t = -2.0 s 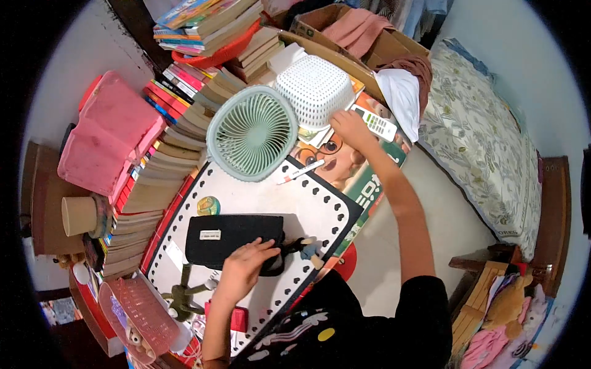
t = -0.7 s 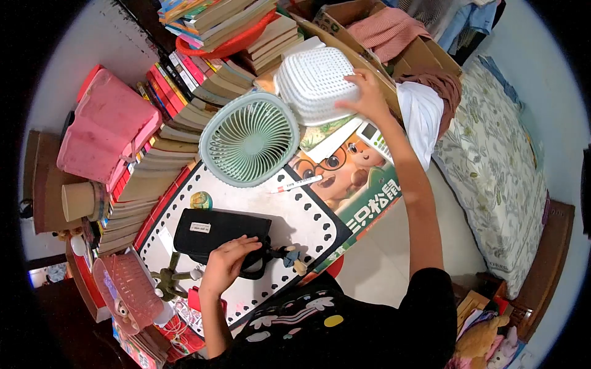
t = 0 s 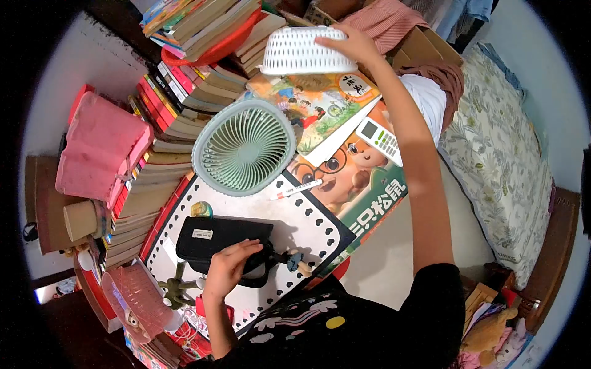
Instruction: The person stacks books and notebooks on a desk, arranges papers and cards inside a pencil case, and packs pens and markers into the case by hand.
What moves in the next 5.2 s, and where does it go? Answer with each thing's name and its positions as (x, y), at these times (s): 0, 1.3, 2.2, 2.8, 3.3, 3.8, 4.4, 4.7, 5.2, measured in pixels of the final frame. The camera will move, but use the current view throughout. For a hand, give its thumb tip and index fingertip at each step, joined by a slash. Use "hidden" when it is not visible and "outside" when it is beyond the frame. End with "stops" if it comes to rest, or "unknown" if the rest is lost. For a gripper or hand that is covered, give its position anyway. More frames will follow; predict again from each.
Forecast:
white perforated plastic basket: (307, 52) (301, 104) stops
black zippered pencil case: (224, 244) (214, 260) (211, 280) (196, 301) (199, 284) (188, 308) (199, 343) (202, 353) (205, 355)
left hand: (249, 256)/(259, 246) (242, 263)/(242, 255) (240, 292)/(237, 288) (226, 311)/(222, 312) (227, 303)/(223, 306) (193, 317)/(188, 319) (187, 341)/(179, 338) (187, 351)/(181, 346) (195, 351)/(188, 352)
right hand: (317, 48)/(332, 28) (262, 255)/(268, 241) (264, 282)/(268, 280) (226, 317)/(227, 312) (237, 286)/(241, 273) (205, 307)/(202, 303) (206, 342)/(210, 339) (209, 351)/(215, 347) (208, 352)/(215, 349)

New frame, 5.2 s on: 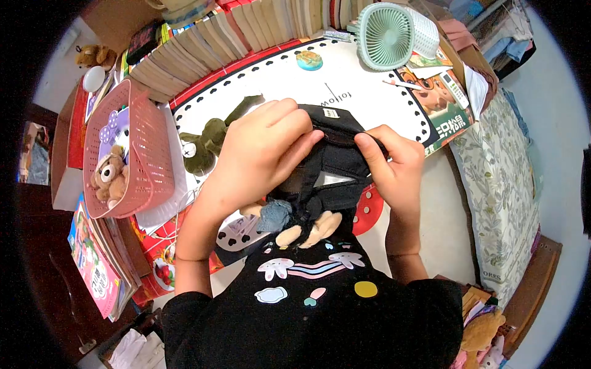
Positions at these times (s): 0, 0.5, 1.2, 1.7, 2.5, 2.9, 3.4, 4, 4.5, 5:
black zippered pencil case: (325, 159) (331, 187) (322, 186) (317, 193) (362, 175) (384, 164) (373, 146) (371, 144) (389, 142) (387, 143)
left hand: (313, 138)/(296, 134) (316, 167)/(291, 166) (322, 179)/(309, 178) (313, 193)/(294, 194) (331, 115)/(323, 124) (328, 114)/(319, 124) (318, 122)/(316, 132) (311, 126)/(309, 129) (357, 115)/(353, 97) (358, 153)/(367, 103)
right hand: (354, 138)/(361, 141) (370, 178)/(373, 177) (361, 165)/(364, 175) (352, 174)/(358, 179) (424, 173)/(411, 165) (430, 162)/(425, 160) (425, 147)/(426, 138) (395, 166)/(401, 156) (499, 331)/(494, 333) (418, 136)/(427, 115)

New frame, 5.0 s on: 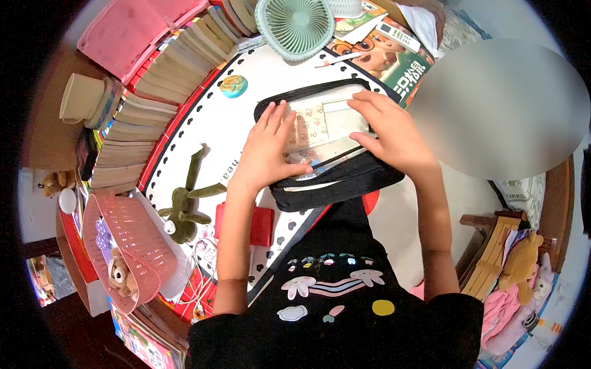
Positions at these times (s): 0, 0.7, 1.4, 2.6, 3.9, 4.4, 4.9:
black zippered pencil case: (328, 152) (326, 168) (331, 179) (330, 181) (331, 153) (332, 145) (332, 148)
small bear-patterned notepad: (307, 126) (307, 137) (319, 155) (318, 170) hidden hidden hidden
cream illustrated memo pad: hidden hidden hidden hidden (336, 178) (324, 170) (327, 169)
left hand: (307, 170)/(294, 114) (306, 175)/(290, 135) (297, 167)/(299, 159) (290, 171)/(287, 167) (302, 187)/(307, 153) (301, 176)/(302, 150) (304, 188)/(305, 147)
right hand: (356, 132)/(356, 104) (331, 146)/(329, 131) (344, 166)/(346, 155) (348, 179)/(343, 171) (346, 188)/(340, 166) (347, 173)/(341, 156) (347, 165)/(345, 151)

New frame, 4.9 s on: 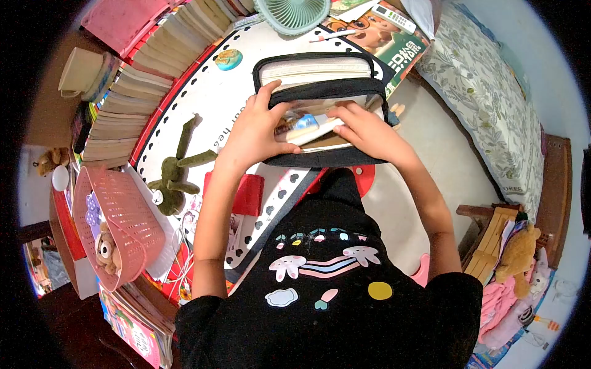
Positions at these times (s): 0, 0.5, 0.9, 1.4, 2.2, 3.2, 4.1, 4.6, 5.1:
black zippered pencil case: (323, 107) (323, 108) (325, 110) (325, 109) (321, 103) (325, 122) (323, 128) (317, 126) (311, 129)
cream illustrated memo pad: (319, 131) (327, 132) (325, 127) (318, 128) (309, 118) (394, 120) (377, 170) (330, 143) (309, 142)
left hand: (294, 148)/(295, 105) (295, 143)/(295, 104) (300, 155)/(296, 107) (298, 148)/(295, 106) (290, 126)/(291, 103) (281, 142)/(282, 124) (308, 163)/(306, 146) (297, 165)/(309, 134) (277, 159)/(299, 141)
right hand: (338, 126)/(337, 113) (337, 106)/(332, 105) (349, 100)/(339, 106) (345, 104)/(336, 106) (331, 129)/(330, 109) (405, 132)/(407, 108) (373, 165)/(369, 155) (359, 132)/(341, 123) (331, 133)/(328, 130)

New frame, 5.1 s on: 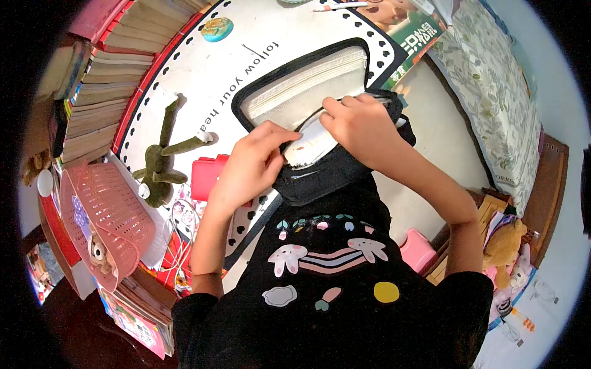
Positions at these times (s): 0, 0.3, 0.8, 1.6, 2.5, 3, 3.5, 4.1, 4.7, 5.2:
black zippered pencil case: (314, 125) (309, 124) (316, 123) (313, 122) (316, 140) (314, 145) (312, 147) (316, 145) (324, 141) (326, 143)
cream illustrated memo pad: (312, 143) (303, 149) (327, 130) (315, 125) (317, 146) (317, 146) (306, 150) (313, 153) (317, 138) (317, 138)
left hand: (274, 158)/(300, 138) (307, 159)/(301, 143) (314, 157)/(300, 135) (320, 162)/(314, 133) (281, 186)/(273, 179) (298, 206)/(277, 166) (297, 196)/(275, 149) (294, 192)/(285, 155) (281, 167)/(282, 164) (279, 159)/(275, 157)
right hand: (336, 128)/(333, 124) (322, 129)/(319, 122) (344, 144)/(331, 108) (338, 156)/(327, 138) (374, 152)/(377, 143) (353, 160)/(365, 132) (344, 142)/(355, 132) (353, 151)/(361, 145) (367, 139)/(377, 135) (360, 116)/(366, 115)

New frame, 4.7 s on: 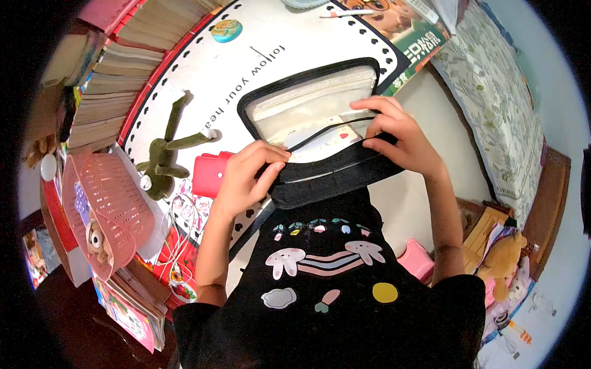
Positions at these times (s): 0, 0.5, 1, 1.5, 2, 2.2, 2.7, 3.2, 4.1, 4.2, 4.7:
black zippered pencil case: (323, 140) (325, 143) (322, 140) (329, 139) (313, 121) (307, 126) (309, 140) (317, 134) (326, 143) (325, 144) (313, 147)
cream illustrated memo pad: (323, 140) (323, 140) (323, 140) (323, 140) (323, 140) (323, 140) (323, 140) (323, 140) (339, 150) (338, 151) (300, 146)
small blue cartoon booklet: hidden (307, 173) (307, 173) (307, 173) (307, 173) (298, 157) (411, 118) (388, 111) (381, 136) (377, 140) (318, 155)
left hand: (281, 163)/(282, 161) (279, 155)/(275, 154) (277, 141)/(271, 142) (276, 142)/(271, 144) (268, 131)/(257, 125) (271, 153)/(270, 139) (277, 171)/(266, 161) (289, 189)/(296, 160) (308, 185)/(343, 143) (306, 187)/(338, 145) (296, 191)/(297, 166)
right hand: (365, 139)/(374, 135) (359, 117)/(365, 117) (351, 123)/(351, 118) (396, 94)/(391, 90) (374, 128)/(367, 111) (336, 158)/(316, 132) (424, 134)/(429, 101) (411, 116)/(414, 101) (401, 149)/(398, 129) (401, 152)/(400, 137) (354, 161)/(341, 149)

